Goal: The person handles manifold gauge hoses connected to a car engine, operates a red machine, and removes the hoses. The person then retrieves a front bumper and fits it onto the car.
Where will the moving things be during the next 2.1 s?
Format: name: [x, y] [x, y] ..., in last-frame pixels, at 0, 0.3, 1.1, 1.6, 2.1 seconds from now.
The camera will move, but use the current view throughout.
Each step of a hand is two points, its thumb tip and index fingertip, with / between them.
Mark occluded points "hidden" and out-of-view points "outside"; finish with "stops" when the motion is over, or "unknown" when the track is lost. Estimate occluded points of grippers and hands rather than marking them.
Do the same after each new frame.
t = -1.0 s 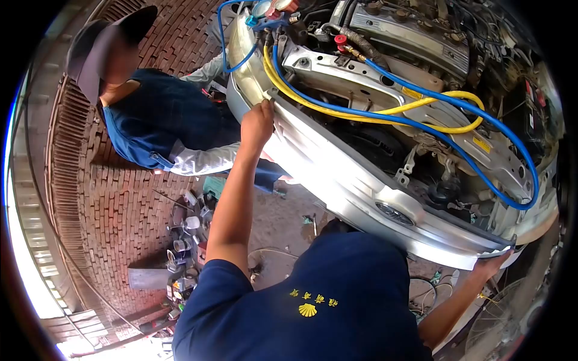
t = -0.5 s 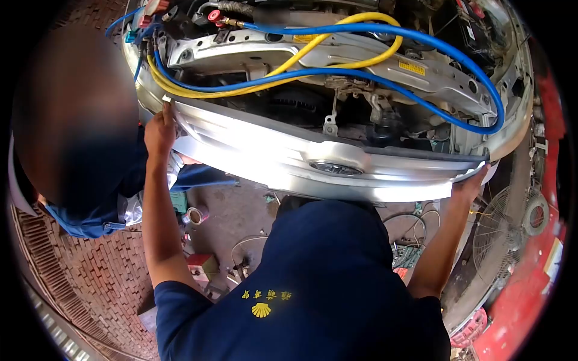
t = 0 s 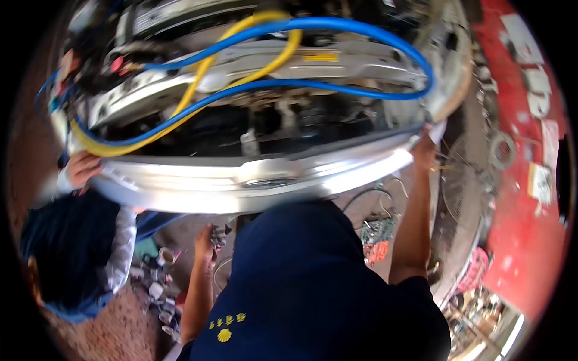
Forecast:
silver front bumper with grille: [267, 185] [265, 185] [258, 182] [225, 186] [283, 179]
left hand: [209, 224]/[218, 227] [219, 202]/[228, 198] [232, 185]/[240, 182] [233, 182]/[242, 180] [275, 184]/[272, 181]
right hand: [426, 125]/[419, 129] [431, 123]/[419, 146] [423, 119]/[422, 140] [419, 162]/[408, 163] [435, 130]/[421, 123]

